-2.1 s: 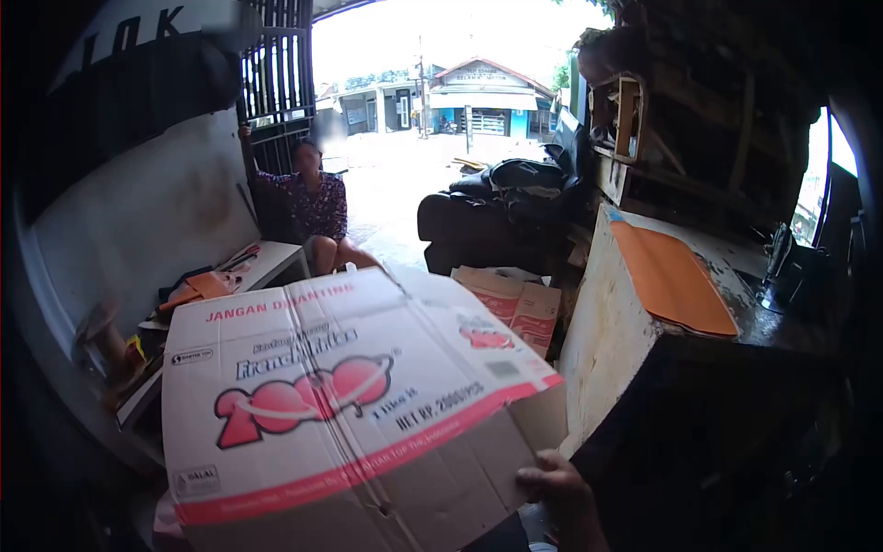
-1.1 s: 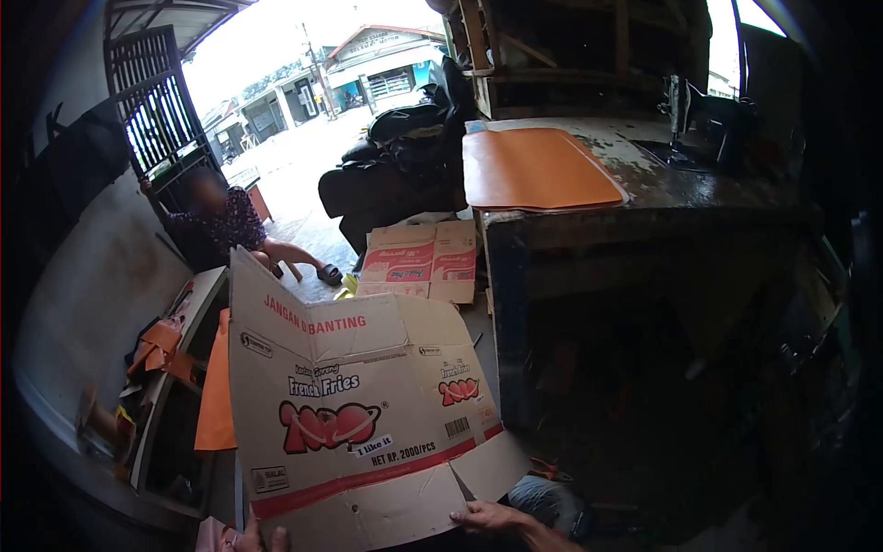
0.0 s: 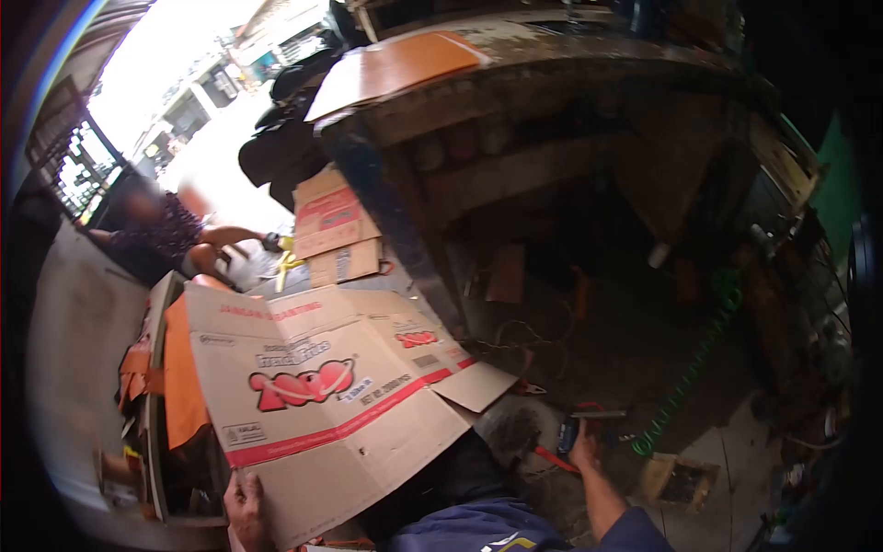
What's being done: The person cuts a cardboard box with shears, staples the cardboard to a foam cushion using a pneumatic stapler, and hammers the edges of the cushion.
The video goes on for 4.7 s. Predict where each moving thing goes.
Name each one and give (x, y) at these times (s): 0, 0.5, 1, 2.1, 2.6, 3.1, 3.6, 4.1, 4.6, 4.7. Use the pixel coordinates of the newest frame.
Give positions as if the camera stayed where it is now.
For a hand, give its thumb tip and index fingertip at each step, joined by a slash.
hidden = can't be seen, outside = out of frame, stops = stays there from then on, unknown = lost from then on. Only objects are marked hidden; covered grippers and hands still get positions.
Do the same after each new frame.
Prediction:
printed French Fries cardboard box: (331, 400) (323, 398) (330, 398) (323, 414) (370, 403) (377, 393) (378, 397) (382, 395) stops
orange-handled shears: hidden hidden hidden (543, 451) (546, 473) (589, 505) (427, 505) (389, 459) (387, 446) (388, 443)
blue pneumatic stapler: (574, 428) (596, 399) (612, 425) stops
left hand: (250, 473)/(257, 464) (236, 516)/(242, 513) (218, 532)/(209, 529) (350, 518)/(351, 500) (305, 502)/(305, 481) (295, 484)/(289, 463) (314, 502)/(315, 487) (318, 513)/(323, 496) stops
right hand: (577, 445)/(583, 415) (590, 412)/(599, 393) (561, 397)/(565, 384) (553, 440)/(558, 421) (548, 480)/(563, 449) (587, 515)/(596, 509) (424, 498)/(413, 516) (383, 450)/(365, 470) (381, 430)/(375, 462) (382, 424)/(375, 457)

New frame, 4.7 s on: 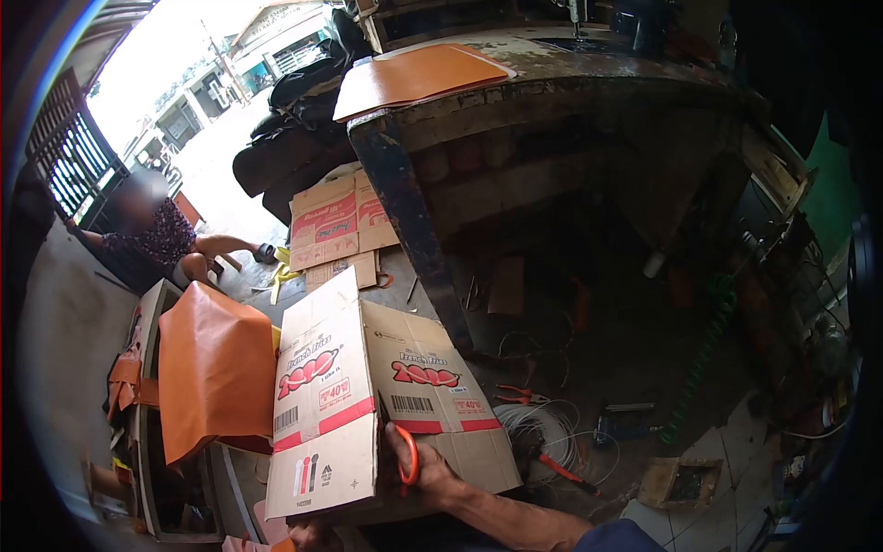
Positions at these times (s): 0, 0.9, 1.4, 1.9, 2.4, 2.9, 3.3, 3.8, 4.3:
folded cardboard offcut: hidden hidden hidden hidden hidden hidden hidden (231, 418) (183, 361)
orange-handled shears: (399, 446) (406, 428) (407, 431) (407, 451) (395, 421) (386, 406) (373, 401) (502, 402) hidden
left hand: (318, 520)/(323, 513) (305, 523)/(315, 518) (301, 527)/(311, 522) (284, 533)/(293, 526) (295, 539)/(303, 532) (296, 547)/(303, 539) (295, 548)/(300, 539) (259, 530)/(260, 522) (180, 428)/(175, 414)
right hand: (392, 426)/(386, 461) (413, 391)/(400, 425) (400, 407)/(390, 441) (401, 418)/(379, 444) (387, 394)/(377, 426) (380, 379)/(367, 405) (371, 377)/(361, 384) (504, 400)/(510, 395) (438, 494)/(422, 468)

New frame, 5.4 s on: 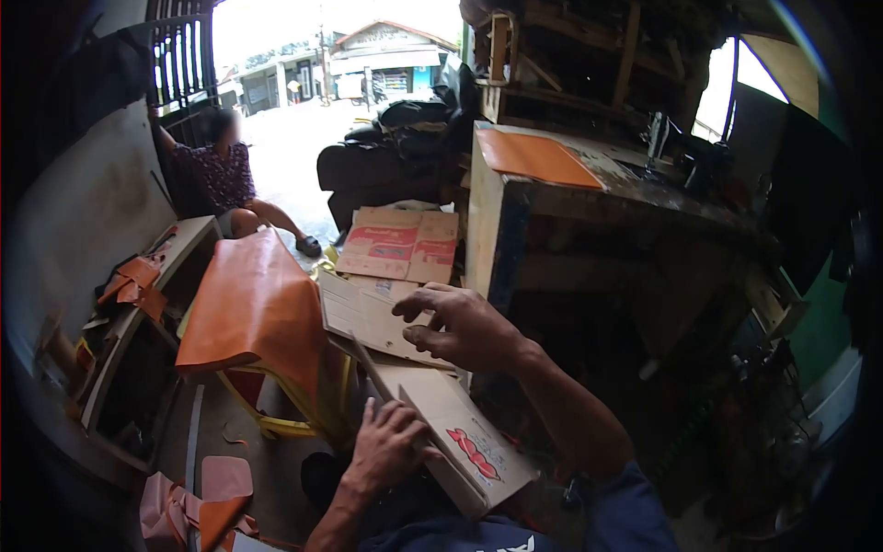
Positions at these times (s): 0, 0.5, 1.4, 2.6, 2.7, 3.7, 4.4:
printed French Fries cardboard box: (455, 435) (422, 432) (322, 381) (545, 431) (569, 428) (626, 545) (621, 472)
folded cardboard offcut: (379, 315) (379, 315) (379, 315) (379, 315) (379, 315) (381, 309) (337, 128)
wide cardboard panel with a small hole: hidden hidden hidden hidden hidden (387, 381) (396, 175)
left hand: (435, 453)/(421, 426) (328, 428)/(326, 418) (255, 236)/(271, 217) (536, 340)/(526, 353) (520, 339)/(513, 352) (338, 217)/(335, 222) (330, 283)/(318, 255)
right hand: (412, 330)/(406, 311) (511, 436)/(521, 442) (380, 336)/(375, 321) (692, 377)/(687, 371) (688, 386)/(685, 373) outside (656, 494)/(653, 504)

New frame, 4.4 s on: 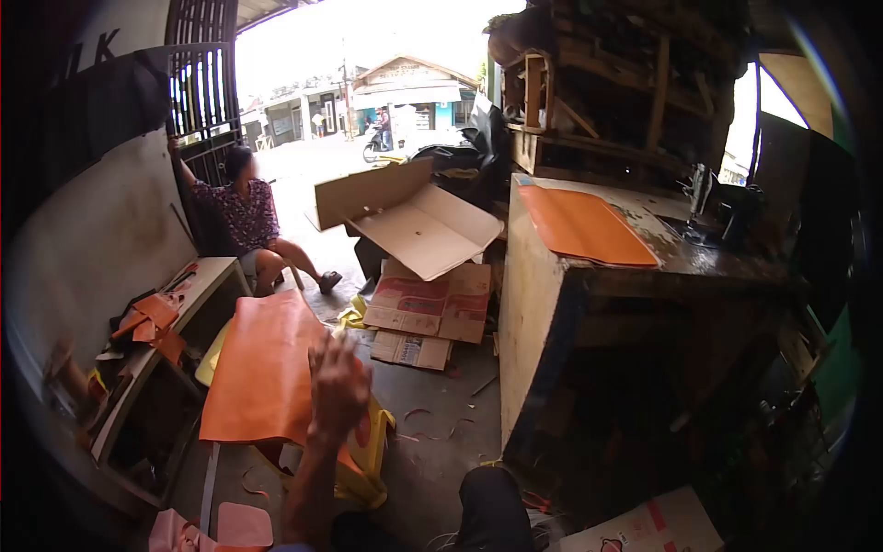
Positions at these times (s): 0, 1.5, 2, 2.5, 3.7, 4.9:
printed French Fries cardboard box: (648, 529) (280, 386) (432, 482) (474, 443) (473, 430) (481, 513)
folded cardboard offcut: (373, 193) (378, 263) stops
wide cardboard panel with a small hole: (428, 228) (465, 334) stops
orange-handled shears: (605, 523) (605, 523) (605, 523) (605, 523) (609, 502) outside
orange vinyl sheet: (265, 370) (231, 392) (257, 464) stops
left hand: (367, 370)/(355, 340) (214, 407)/(220, 399) (365, 503)/(354, 486) (423, 473)/(435, 463) (438, 547)/(450, 498) outside/(524, 551)
right hand: (681, 549)/outside (312, 356)/(337, 331) (500, 470)/(494, 453) outside (605, 503)/(618, 499) outside

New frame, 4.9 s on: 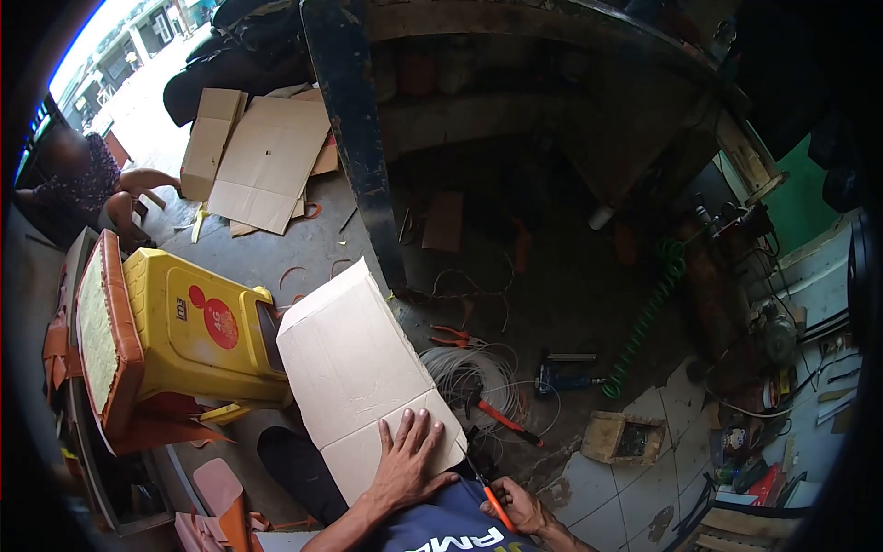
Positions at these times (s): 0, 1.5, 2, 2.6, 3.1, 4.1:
orange-handled shears: (490, 497) (492, 496) (495, 495) (496, 499) (489, 488) (466, 462)
left hand: (457, 479)/(438, 425) (453, 481)/(465, 455) unknown
right hand: (479, 506)/(486, 493) (479, 503)/(489, 491) (483, 503)/(489, 489) (480, 509)/(491, 494) (474, 499)/(494, 487) (460, 466)/(474, 458)

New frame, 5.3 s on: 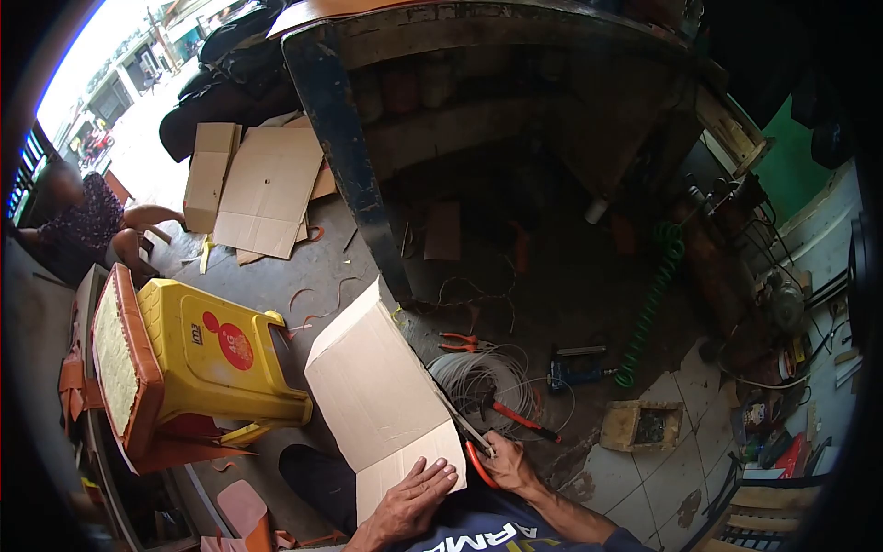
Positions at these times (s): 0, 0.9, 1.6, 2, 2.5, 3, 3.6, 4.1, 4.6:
printed French Fries cardboard box: (384, 400) (381, 407) (369, 414) (366, 422) (358, 428) (352, 434) (346, 446) (345, 451) (344, 457)
orange-handled shears: (472, 446) (468, 437) (453, 421) (443, 403) (437, 392) (434, 380) (430, 375) (418, 367) (423, 353)
left hand: (441, 496)/(455, 475) (441, 525)/(461, 506) (436, 536)/(454, 516) (435, 544)/(454, 523) (426, 549)/(444, 534) outside/(442, 539) outside/(435, 545) unknown
right hand: (468, 449)/(482, 444) (452, 435)/(465, 441) (434, 414)/(451, 421) (425, 398)/(445, 405) (419, 382)/(432, 399) (417, 372)/(423, 389) (410, 371)/(422, 388) (401, 359)/(408, 380) (406, 345)/(413, 365)

